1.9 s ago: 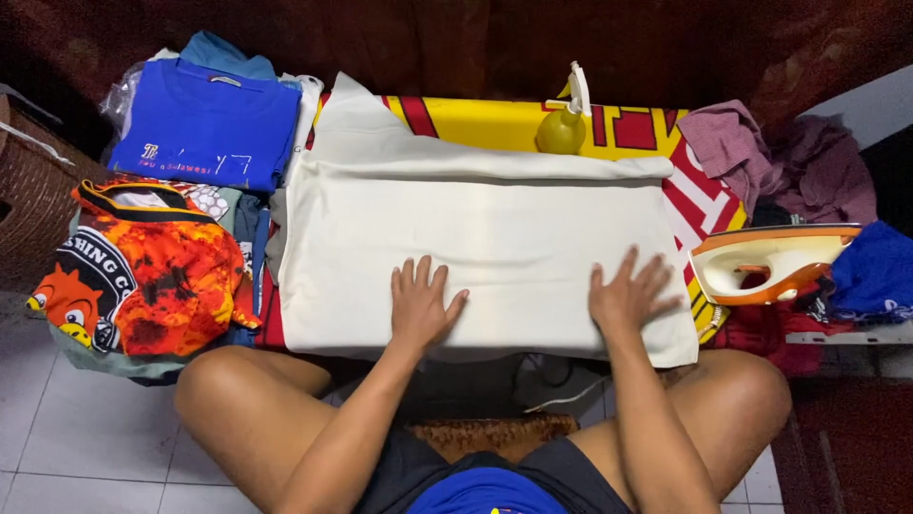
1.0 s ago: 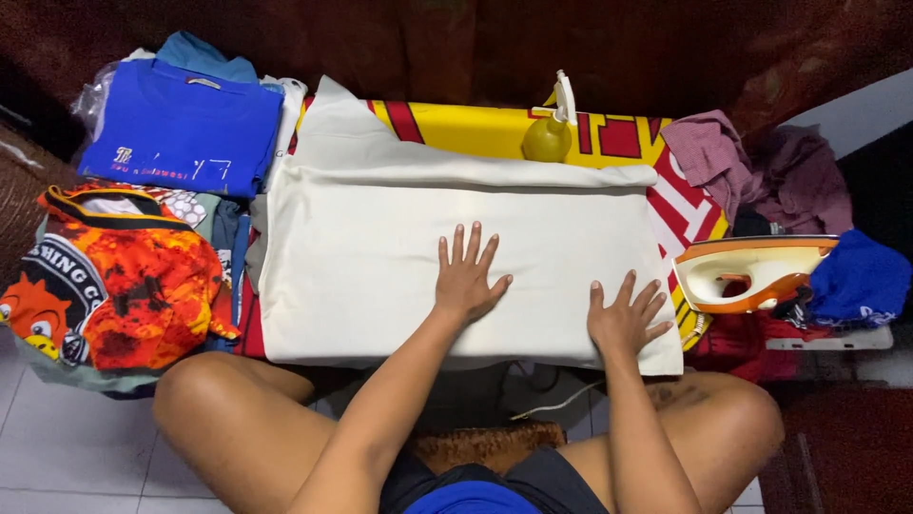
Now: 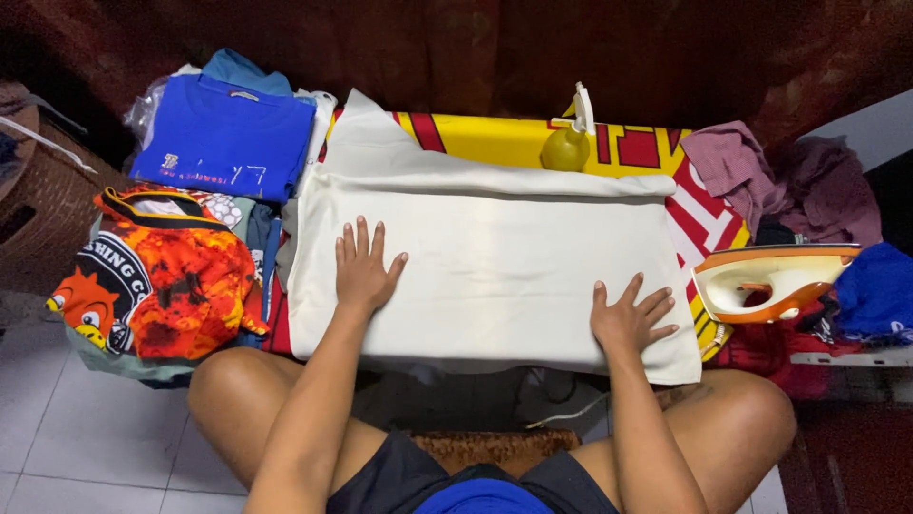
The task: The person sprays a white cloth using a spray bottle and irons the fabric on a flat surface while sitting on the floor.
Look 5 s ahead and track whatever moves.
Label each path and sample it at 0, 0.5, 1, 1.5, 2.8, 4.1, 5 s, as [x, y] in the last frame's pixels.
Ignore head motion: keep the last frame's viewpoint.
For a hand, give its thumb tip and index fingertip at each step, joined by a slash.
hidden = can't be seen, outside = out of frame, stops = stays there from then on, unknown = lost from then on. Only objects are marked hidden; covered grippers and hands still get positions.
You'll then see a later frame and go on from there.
yellow spray bottle with white trigger: [568, 143] [568, 143] [568, 143] [568, 143] [580, 105] [567, 386] [482, 393]
left hand: [407, 253]/[380, 228] [415, 266]/[394, 240] [416, 262]/[393, 236] [417, 259]/[395, 234] [422, 254]/[400, 224] [299, 274]/[288, 273] [296, 268]/[275, 259]
right hand: [600, 283]/[642, 279] [544, 287]/[577, 258] unknown

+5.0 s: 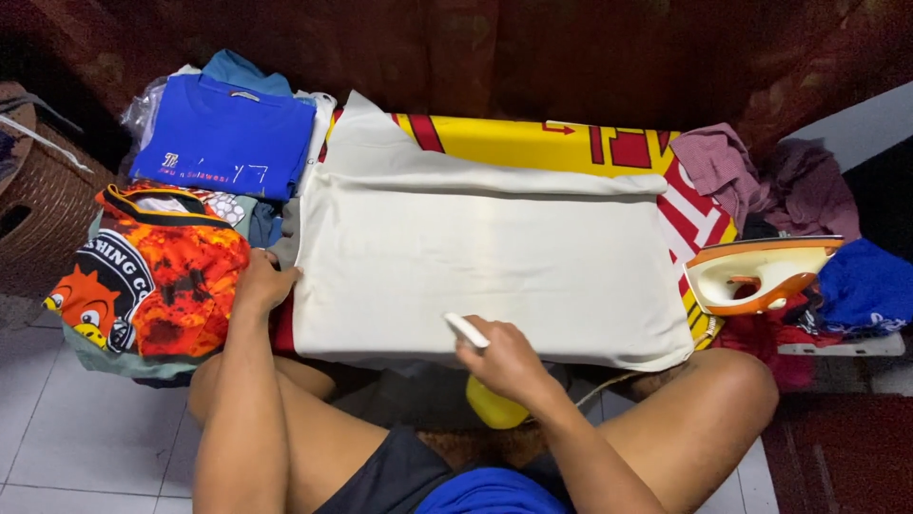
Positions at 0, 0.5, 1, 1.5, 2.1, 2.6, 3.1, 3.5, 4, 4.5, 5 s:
yellow spray bottle with white trigger: [491, 388] [637, 400] [626, 399] [479, 395] [493, 377] [589, 371] [600, 390] [509, 402] [529, 358] [607, 378] [547, 389]
left hand: [296, 269]/[273, 260] [298, 263]/[279, 244] [271, 257]/[257, 241] [321, 258]/[324, 261] [315, 243]/[317, 254] [311, 251]/[325, 257] [290, 265]/[307, 268] [282, 262]/[293, 273] [293, 263]/[306, 273] [300, 264]/[287, 246] [311, 266]/[302, 246]
right hand: [459, 352]/[456, 329] [635, 350]/[630, 337] [615, 348]/[613, 347] [440, 363]/[436, 338] [462, 337]/[462, 318] [583, 324]/[592, 315] [587, 344]/[595, 336] [474, 360]/[472, 345] [507, 319]/[510, 307] [607, 327]/[615, 321] [528, 343]/[535, 332]

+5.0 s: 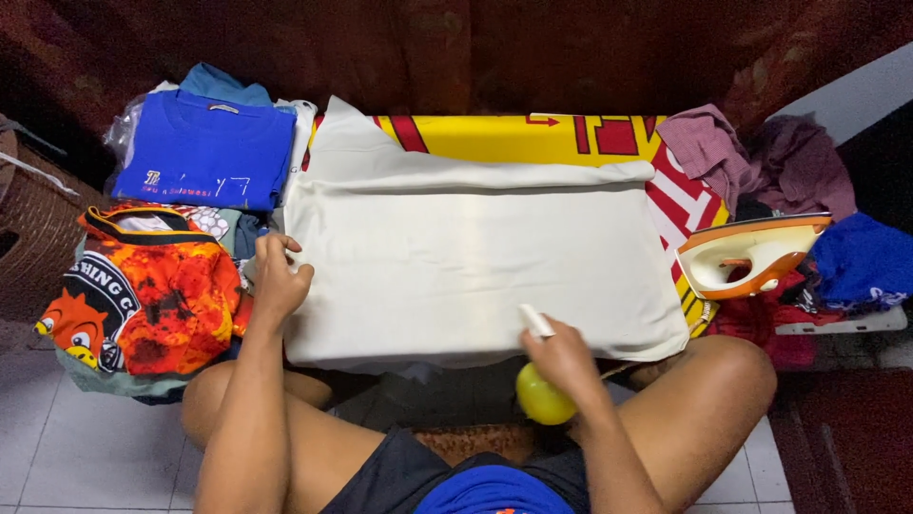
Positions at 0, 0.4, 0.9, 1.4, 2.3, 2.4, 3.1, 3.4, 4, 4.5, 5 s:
yellow spray bottle with white trigger: [544, 380] [476, 391] [593, 370] [513, 372] [594, 279] [593, 273] [590, 261] [608, 146] [559, 130] stops
left hand: [303, 271]/[293, 252] [314, 266]/[314, 259] [325, 262]/[319, 265] [324, 264]/[319, 267] [379, 269]/[373, 262] [397, 278]/[386, 252] [401, 271]/[379, 243] [405, 271]/[382, 245] [407, 269]/[382, 247] [407, 269]/[382, 247] [406, 277]/[382, 247]
right hand: [522, 336]/[530, 323] [445, 350]/[441, 328] [579, 327]/[588, 311] [482, 333]/[478, 306] [586, 241]/[608, 227] [593, 238]/[618, 218] [566, 273]/[620, 252] [590, 164]/[631, 143] [540, 140]/[581, 123] [554, 130]/[594, 107] [652, 229]/[697, 201]

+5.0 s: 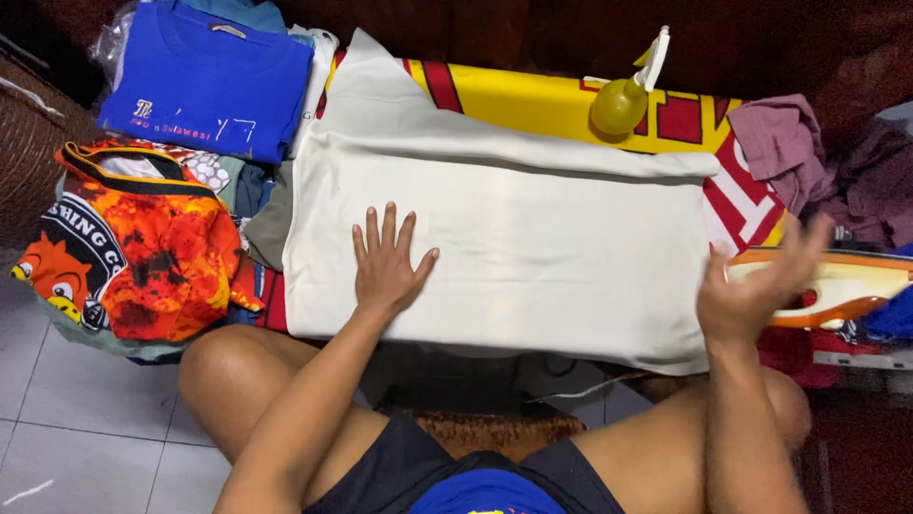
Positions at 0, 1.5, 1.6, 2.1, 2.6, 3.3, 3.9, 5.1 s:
orange and cream iron: [816, 287] [549, 294] [534, 299] [683, 307] [602, 289] [621, 261] [658, 311] [586, 299]
right hand: [725, 240]/[791, 218] [558, 298]/[563, 272] [542, 298]/[553, 248] [709, 297]/[727, 276] [613, 275]/[620, 243] [629, 238]/[644, 215] [677, 295]/[692, 272] [591, 285]/[607, 260]

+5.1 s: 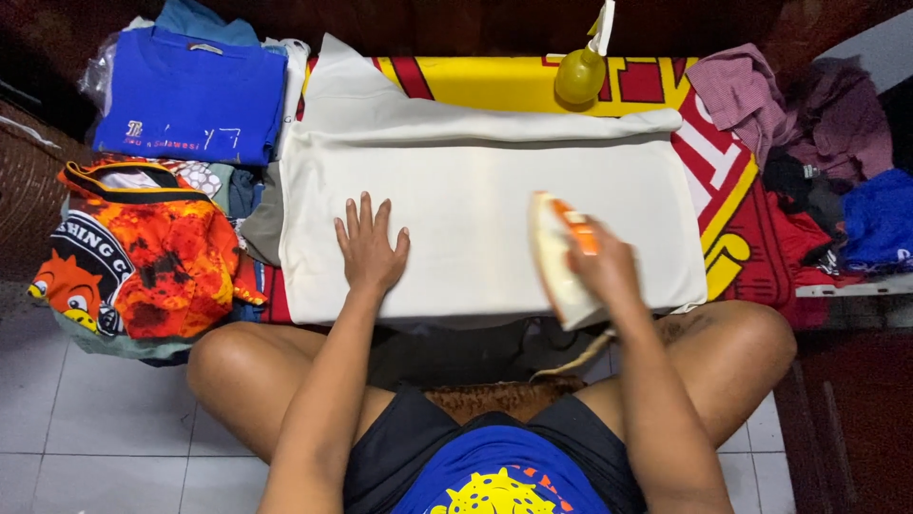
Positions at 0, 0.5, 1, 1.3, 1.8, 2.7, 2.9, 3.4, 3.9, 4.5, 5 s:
orange and cream iron: [568, 258] [626, 254] [408, 251] [358, 262] [348, 292] [533, 249] [480, 238] [373, 220] [661, 214] [488, 249] [345, 278]
left hand: [405, 230]/[387, 203] [372, 219]/[364, 194] [284, 191]/[300, 188] [271, 182]/[298, 188] [253, 183]/[292, 187] [312, 212]/[295, 193] [289, 208]/[290, 193] [307, 211]/[292, 194] [309, 210]/[295, 196] [295, 191]/[298, 197] [264, 175]/[296, 193]
right hand: [569, 244]/[583, 219] [625, 238]/[643, 219] [406, 243]/[391, 219] [350, 259]/[339, 236] [336, 289]/[322, 274] [534, 244]/[556, 223] [481, 235]/[493, 205] [373, 215]/[376, 178] [678, 197]/[694, 171] [493, 249]/[494, 209] [344, 287]/[320, 252]

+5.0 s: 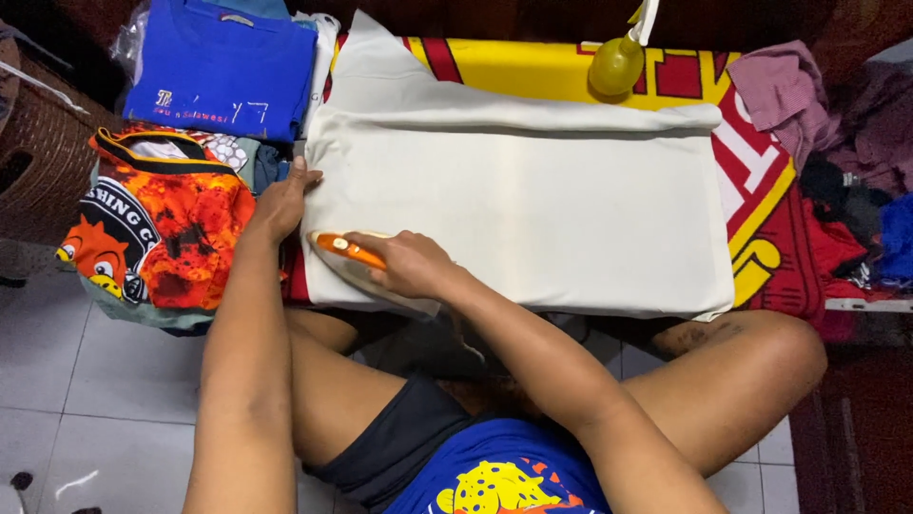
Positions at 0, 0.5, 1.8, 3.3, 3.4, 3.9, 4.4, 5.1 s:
orange and cream iron: [371, 267] [377, 275] [649, 251] [698, 263] [680, 264] [507, 258] [645, 239] [619, 260]
left hand: [294, 157]/[324, 177] [296, 155]/[319, 177] [390, 213]/[330, 185] [384, 210]/[332, 185] [383, 209]/[331, 185] [375, 205]/[333, 185] [373, 204]/[330, 184] [365, 203]/[332, 185]
right hand: [370, 276]/[347, 239] [378, 278]/[352, 251] [651, 245]/[672, 216] [727, 251]/[742, 230] [696, 254]/[717, 230] [507, 250]/[510, 213] [655, 231]/[669, 203] [625, 252]/[642, 220]

